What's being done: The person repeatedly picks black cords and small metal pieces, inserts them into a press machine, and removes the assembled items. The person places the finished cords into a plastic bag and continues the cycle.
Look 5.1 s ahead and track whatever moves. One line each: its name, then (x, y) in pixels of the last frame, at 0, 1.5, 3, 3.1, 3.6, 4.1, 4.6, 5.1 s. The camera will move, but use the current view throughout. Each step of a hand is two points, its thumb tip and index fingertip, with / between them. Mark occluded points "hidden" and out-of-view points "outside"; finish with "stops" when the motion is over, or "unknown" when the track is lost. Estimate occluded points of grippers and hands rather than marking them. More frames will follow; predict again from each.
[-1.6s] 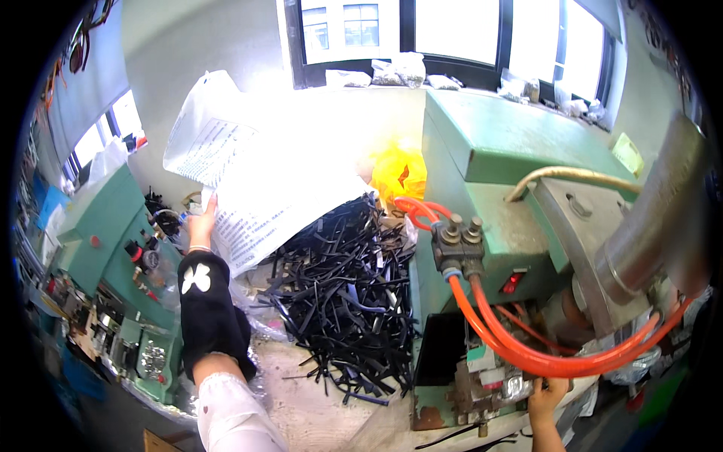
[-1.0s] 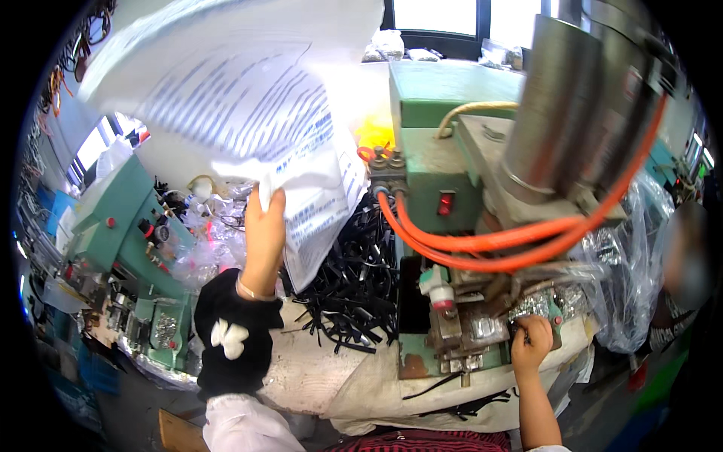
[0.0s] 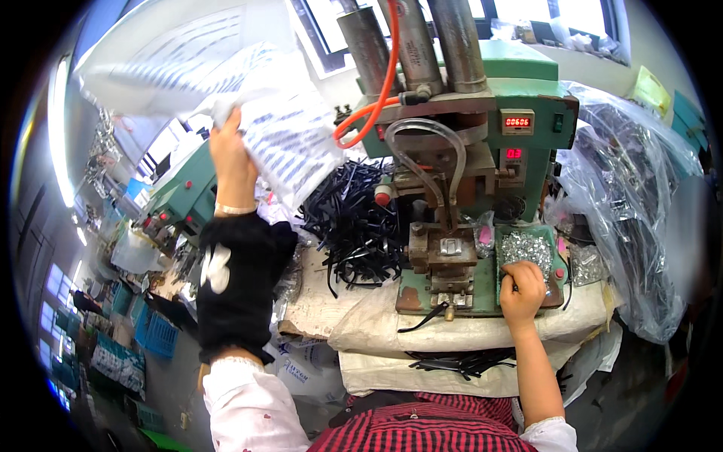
white woven sack with blue print: (226, 85) (201, 415) hidden hidden hidden hidden hidden hidden
black plastic temple strip: hidden hidden hidden hidden hidden hidden (291, 289) (321, 301)
left hand: (237, 109)/(241, 99) outside (251, 194)/(266, 208) (268, 199)/(284, 212) (350, 193)/(345, 194) (311, 205)/(303, 194) (293, 297)/(288, 297) (326, 309)/(330, 294)
right hand: (512, 275)/(508, 270) (522, 251)/(520, 243) (498, 294)/(493, 289) (497, 296)/(494, 290) (504, 293)/(501, 288) (266, 395)/(254, 375) outside/(302, 441) (518, 309)/(527, 297)

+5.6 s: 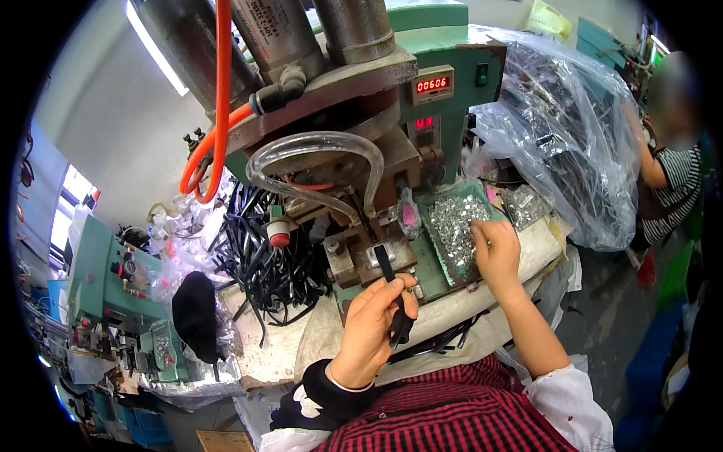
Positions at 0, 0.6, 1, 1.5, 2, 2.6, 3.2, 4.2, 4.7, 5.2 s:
black plastic temple strip: hidden hidden hidden (234, 284) (251, 276) (402, 298) (447, 278) (401, 301) hidden hidden
black plastic temple strip: hidden hidden hidden hidden hidden hidden hidden (255, 296) (403, 301) (399, 298)
left hand: (395, 278)/(410, 279) (360, 341)/(352, 331) (239, 308)/(234, 306) (249, 287)/(247, 285) (294, 256)/(289, 251) (409, 290)/(404, 291) (260, 326)/(259, 320) (274, 278)/(274, 272) (410, 292)/(411, 289) (406, 289)/(406, 285)
right hand: (477, 229)/(476, 224) (468, 224)/(467, 220) (449, 225)/(445, 217) (431, 253)/(429, 243) (386, 260)/(391, 224) (471, 229)/(476, 226) (476, 233)/(473, 226) (392, 243)/(403, 210) (466, 237)/(470, 221) (437, 227)/(433, 217)

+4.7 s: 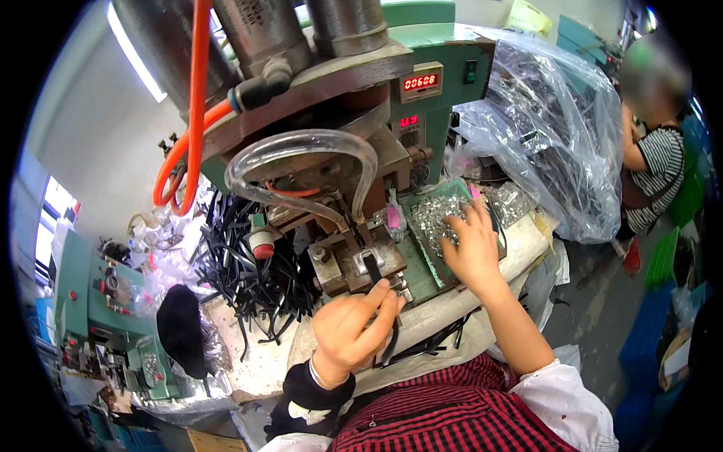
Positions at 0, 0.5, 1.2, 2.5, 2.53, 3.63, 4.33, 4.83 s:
black plastic temple strip: (387, 305) (383, 302) (405, 291) hidden hidden hidden hidden hidden
black plastic temple strip: hidden hidden (217, 250) (244, 302) (242, 300) (388, 301) stops
left hand: (395, 298)/(396, 296) (390, 295)/(390, 291) (233, 246)/(224, 262) (259, 297)/(260, 293) (255, 299)/(257, 294) (394, 299)/(392, 302) (241, 295)/(247, 282) (237, 303)/(227, 289)
right hand: (447, 236)/(450, 220) (417, 228)/(412, 217) (439, 217)/(441, 216) (366, 255)/(375, 215) (365, 255)/(376, 215) (449, 228)/(454, 228) (444, 225)/(446, 220) (441, 248)/(438, 240)

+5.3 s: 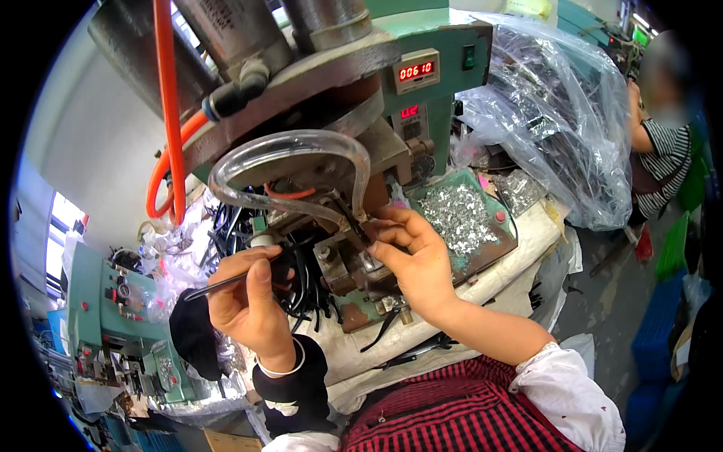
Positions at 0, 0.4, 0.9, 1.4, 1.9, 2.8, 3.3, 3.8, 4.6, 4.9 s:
black plastic temple strip: (232, 281) (400, 300) (397, 298) (395, 300) (395, 300) hidden hidden hidden hidden hidden
black plastic temple strip: hidden hidden hidden (249, 319) (251, 304) (405, 297) (418, 292) (411, 297) (398, 303) hidden
left hand: (266, 272)/(258, 267) (409, 305)/(403, 301) (412, 300)/(406, 296) (252, 331)/(249, 334) (256, 311)/(253, 302) (407, 298)/(408, 296) (407, 309)/(406, 299) (300, 285)/(294, 287) (287, 317)/(282, 307) (294, 293)/(290, 285)
right hand: (375, 253)/(378, 217) (466, 232)/(468, 220) (478, 206)/(476, 203) (460, 213)/(458, 206) (424, 244)/(422, 222) (463, 238)/(466, 223) (472, 212)/(473, 209) (455, 216)/(454, 211) (386, 249)/(393, 218) (387, 264)/(385, 226)

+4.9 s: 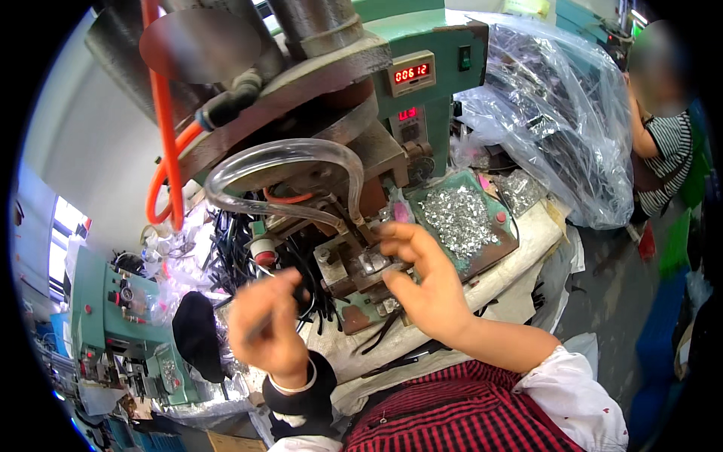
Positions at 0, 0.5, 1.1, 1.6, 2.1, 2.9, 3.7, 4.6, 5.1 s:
black plastic temple strip: (267, 316) (395, 300) (411, 299) (411, 299) (399, 306) hidden hidden hidden hidden
black plastic temple strip: hidden hidden hidden (259, 238) (237, 309) (398, 302) (407, 300) (403, 301) hidden
translucent grey temple strip: hidden hidden hidden hidden hidden hidden hidden (251, 313) (405, 303)
left hand: (294, 293)/(290, 285) (411, 317)/(415, 307) (231, 319)/(215, 310) (252, 244)/(251, 236) (254, 288)/(256, 279) (407, 297)/(406, 295) (272, 287)/(271, 279) (268, 287)/(266, 282) (400, 292)/(406, 290)
right hand: (388, 263)/(386, 226) (461, 217)/(465, 211) (474, 217)/(473, 209) (493, 235)/(494, 229) (388, 248)/(391, 220) (465, 220)/(471, 215) (460, 213)/(463, 213) (384, 245)/(389, 213) (465, 233)/(469, 221)

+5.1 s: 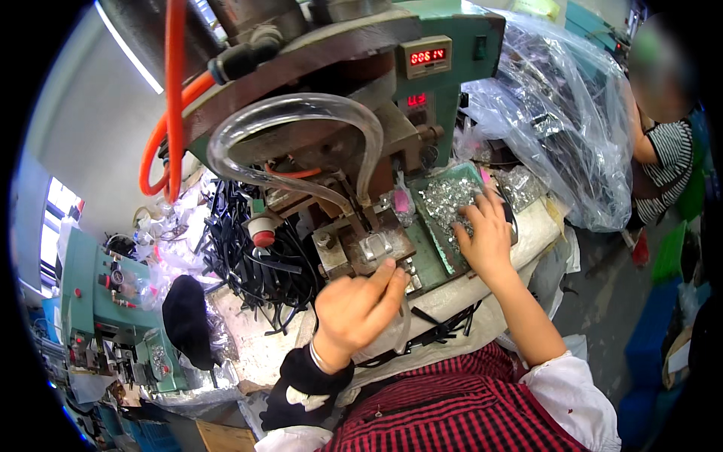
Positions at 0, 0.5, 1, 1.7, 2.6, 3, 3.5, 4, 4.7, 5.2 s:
black plastic temple strip: hidden hidden (258, 271) (280, 305) (395, 289) (397, 289) (397, 289) (393, 293) hidden hidden
black plastic temple strip: hidden hidden hidden hidden hidden hidden (228, 263) (237, 286) (394, 289) (398, 286)
left hand: (396, 282)/(402, 279) (390, 287)/(397, 276) (274, 282)/(273, 269) (267, 287)/(281, 285) (401, 292)/(405, 288) (234, 307)/(229, 301) (230, 268)/(228, 266) (256, 276)/(266, 275) (407, 292)/(403, 286) (381, 312)/(380, 302)
right hand: (461, 225)/(465, 213) (443, 219)/(439, 209) (456, 199)/(451, 191) (383, 234)/(389, 212) (455, 219)/(459, 212) (458, 220)/(464, 211) (478, 215)/(480, 212) (384, 236)/(385, 219) (458, 222)/(463, 214) (458, 207)/(457, 198)

